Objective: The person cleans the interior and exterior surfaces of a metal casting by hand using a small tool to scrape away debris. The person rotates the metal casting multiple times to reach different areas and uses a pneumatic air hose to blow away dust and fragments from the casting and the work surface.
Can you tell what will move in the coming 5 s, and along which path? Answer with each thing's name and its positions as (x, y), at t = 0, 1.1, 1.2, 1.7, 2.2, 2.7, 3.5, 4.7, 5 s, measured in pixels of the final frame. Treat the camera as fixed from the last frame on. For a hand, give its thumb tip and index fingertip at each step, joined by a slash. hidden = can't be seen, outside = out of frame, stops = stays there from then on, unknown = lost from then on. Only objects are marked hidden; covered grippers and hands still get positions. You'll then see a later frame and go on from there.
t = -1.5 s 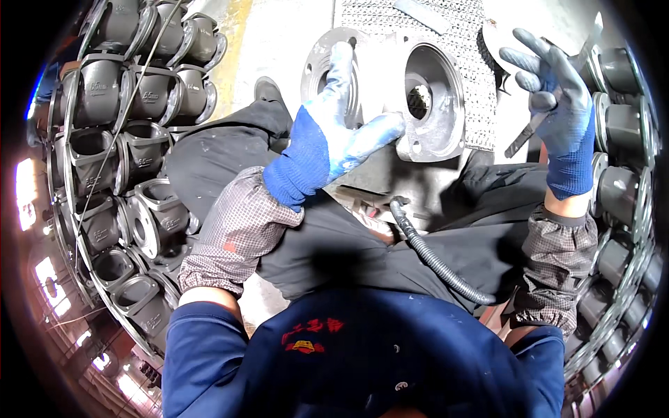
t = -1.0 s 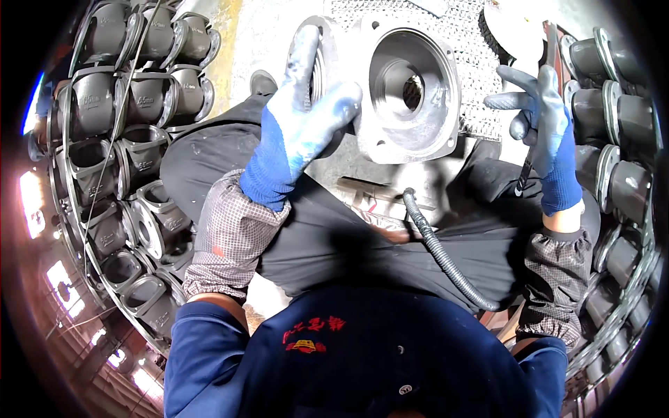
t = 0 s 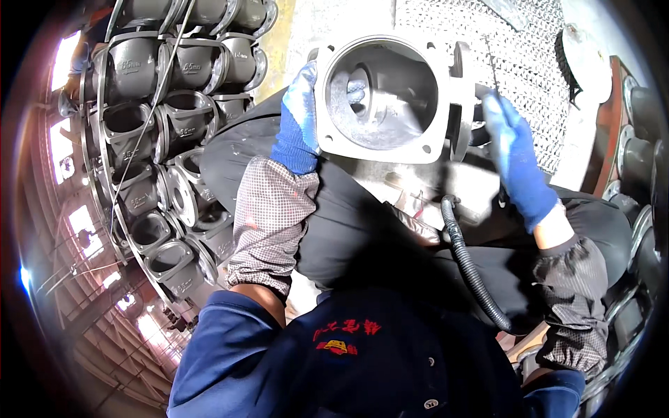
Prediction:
grey flanged metal valve casting: (389, 99) (437, 63) (431, 59) (409, 46) (422, 44) (456, 49) (467, 70) (466, 84) (473, 76)
thin flat metal scraper blade: (498, 117) (516, 98) (513, 93) (505, 76) (510, 93) (543, 105) (556, 113) (554, 111) (575, 126)
left hand: (314, 63)/(337, 56) (376, 41)/(385, 14) (368, 32)/(374, 4) (333, 16)/(341, 10) (350, 5)/(360, 1) outside (380, 28)/(410, 32) (393, 8)/(425, 16) outside/(419, 2)
right hand: (488, 99)/(476, 94) (503, 61)/(494, 54) (513, 51)/(491, 51) (503, 35)/(478, 44) (521, 45)/(488, 41) (552, 59)/(520, 53) (550, 91)/(533, 87) (525, 102)/(535, 69) (592, 104)/(575, 87)

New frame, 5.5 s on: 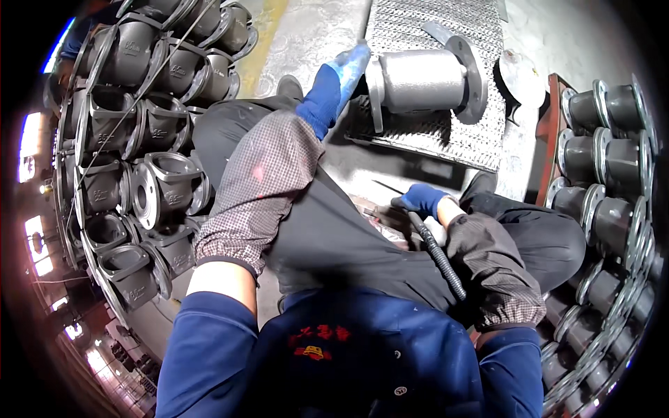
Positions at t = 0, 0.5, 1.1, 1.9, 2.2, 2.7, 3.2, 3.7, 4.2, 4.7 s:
thin flat metal scraper blade: (410, 196) (432, 149) (383, 142) (398, 163) (399, 163) (399, 160) (397, 161) (394, 157) (394, 159) (395, 163)
pneumatic tool with ribbed black hose: (418, 224) (420, 189) (377, 156) (382, 139) (384, 139) (383, 139) (382, 138) (382, 133) (378, 137) (379, 140)
left hand: (366, 50)/(366, 53) (356, 112)/(357, 161) (371, 91)/(393, 114) (387, 98)/(392, 128) (389, 98)/(392, 127) (389, 98)/(392, 128) (389, 97)/(391, 128) (387, 90)/(390, 123) (389, 97)/(389, 128) (391, 98)/(391, 126)
right hand: (396, 202)/(407, 205) (420, 185)/(407, 174) (366, 149)/(384, 145) (397, 116)/(377, 122) (397, 117)/(380, 122) (399, 112)/(376, 122) (396, 114)/(378, 121) (397, 101)/(378, 110) (392, 111)/(376, 122) (398, 110)/(379, 122)

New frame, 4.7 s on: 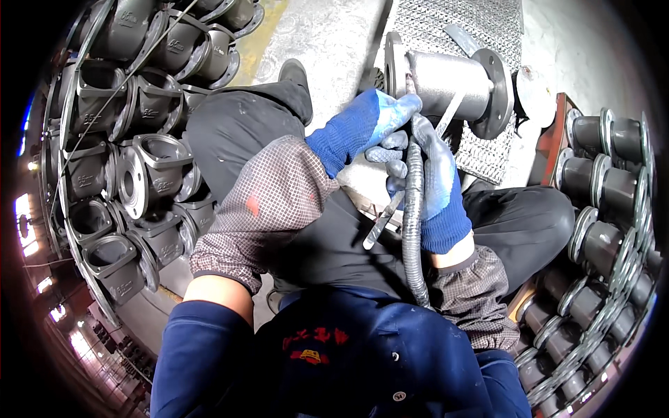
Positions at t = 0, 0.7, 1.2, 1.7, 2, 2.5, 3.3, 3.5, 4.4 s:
thin flat metal scraper blade: (416, 169) (422, 163) (467, 161) (498, 113) (496, 76) (494, 62) (507, 35) (505, 24) (515, 59)
pneumatic tool with ribbed black hose: (414, 150) (424, 143) (444, 163) (447, 239) (435, 238) (420, 250) (422, 255) stops
left hand: (417, 99)/(411, 128) (421, 91)/(419, 121) (441, 125)/(452, 146) (437, 237)/(413, 237) (448, 201)/(431, 199) (449, 203)/(429, 209) (447, 202)/(429, 207) (450, 201)/(431, 207) (452, 204)/(429, 207)
right hand: (427, 116)/(403, 124) (432, 110)/(407, 122) (440, 164)/(417, 192) (495, 117)/(490, 109) (483, 80)/(480, 67) (487, 72)/(460, 55) (464, 56)/(444, 48) (464, 53)/(445, 45) (485, 61)/(476, 50)

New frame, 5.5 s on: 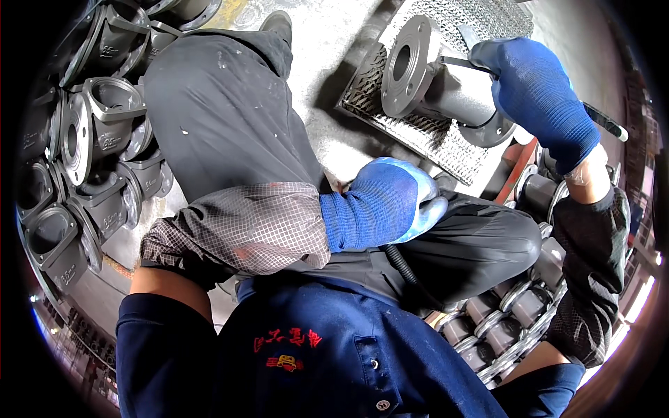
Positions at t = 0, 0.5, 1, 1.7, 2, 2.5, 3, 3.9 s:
grey flanged metal valve casting: (448, 84) (448, 84) (448, 84) (448, 84) (451, 81) (444, 79) (436, 77) (432, 79)
thin flat metal scraper blade: (538, 86) (547, 82) (540, 82) (553, 74) (542, 51) (519, 101) (516, 106) (509, 114)
pneumatic tool with ribbed black hose: (389, 247) (388, 247) (389, 247) (388, 245) (403, 239) stops
left hand: (438, 207)/(415, 205) (436, 212)/(412, 205) (435, 203)/(414, 205) (444, 196)/(437, 181) (501, 144)/(505, 86) (486, 148)/(483, 94) (472, 180)/(466, 130) (419, 6)/(417, 25)
right hand: (504, 73)/(484, 59) (499, 78)/(489, 70) (500, 65)/(491, 58) (515, 54)/(495, 38) (540, 58)/(540, 50) (520, 85)/(513, 84) (522, 86)/(513, 84) (519, 97)/(499, 90)

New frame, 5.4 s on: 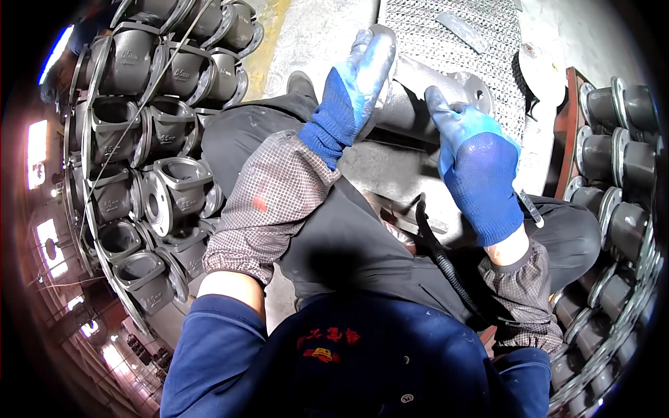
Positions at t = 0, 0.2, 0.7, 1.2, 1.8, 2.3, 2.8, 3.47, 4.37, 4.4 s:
grey flanged metal valve casting: (421, 97) (420, 98) (421, 98) (419, 98) (420, 99) (414, 100) (423, 99) (443, 81) (433, 86) (436, 87)
thin flat metal scraper blade: (486, 152) (490, 147) (473, 123) (491, 149) (443, 87) (472, 107) (496, 125) (486, 147) (441, 208) (438, 204)
pneumatic tool with ribbed black hose: (425, 230) (425, 230) (425, 230) (425, 230) (425, 230) (425, 230) (425, 230) (425, 230) (441, 231) (445, 229)
left hand: (389, 64)/(387, 42) (388, 65)/(390, 44) (397, 69)/(395, 47) (391, 69)/(392, 53) (390, 57)/(397, 54) (383, 63)/(390, 54) (380, 49)/(386, 35) (414, 55)/(412, 26) (398, 63)/(395, 32) (398, 64)/(395, 31)
right hand: (460, 131)/(438, 101) (456, 122)/(432, 91) (459, 124)/(448, 88) (457, 123)/(433, 93) (413, 50)/(454, 42) (394, 51)/(427, 48) (477, 108)/(475, 95) (500, 114)/(487, 103) (425, 209)/(432, 206) (426, 208)/(433, 205)

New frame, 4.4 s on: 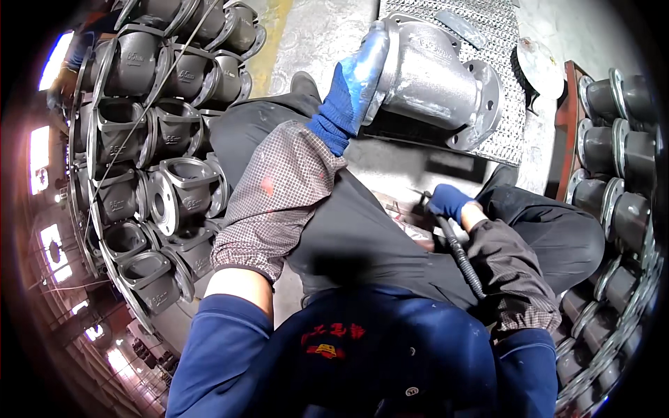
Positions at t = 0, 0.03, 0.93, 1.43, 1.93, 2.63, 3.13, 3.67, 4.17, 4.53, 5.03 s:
grey flanged metal valve casting: (431, 82) (433, 82) (428, 72) (430, 76) (432, 73) (430, 78) (436, 79) (436, 77) (452, 79) (441, 80) (428, 108)
thin flat metal scraper blade: (444, 204) (440, 200) (400, 111) (403, 128) (420, 161) (473, 172) (435, 158) (427, 162) (506, 186) (497, 146) (495, 147)
pneumatic tool with ribbed black hose: (444, 225) (448, 223) (401, 134) (388, 141) (416, 139) (458, 160) (419, 181) (414, 184) (525, 188) (501, 157) (505, 154)
left hand: (395, 60)/(391, 29) (395, 60)/(391, 29) (364, 40)/(378, 24) (368, 47)/(375, 21) (377, 44)/(396, 39) (383, 61)/(389, 46) (391, 55)/(394, 36) (401, 41)/(408, 31) (414, 42)/(417, 19) (415, 117)/(383, 30) (423, 96)/(415, 33)
right hand: (428, 205)/(435, 202) (429, 204)/(436, 201) (379, 112)/(404, 104) (358, 111)/(371, 126) (409, 93)/(381, 107) (454, 112)/(421, 141) (408, 141)/(395, 152) (409, 142)/(394, 149) (503, 143)/(478, 134) (494, 110)/(487, 107) (502, 104)/(488, 108)

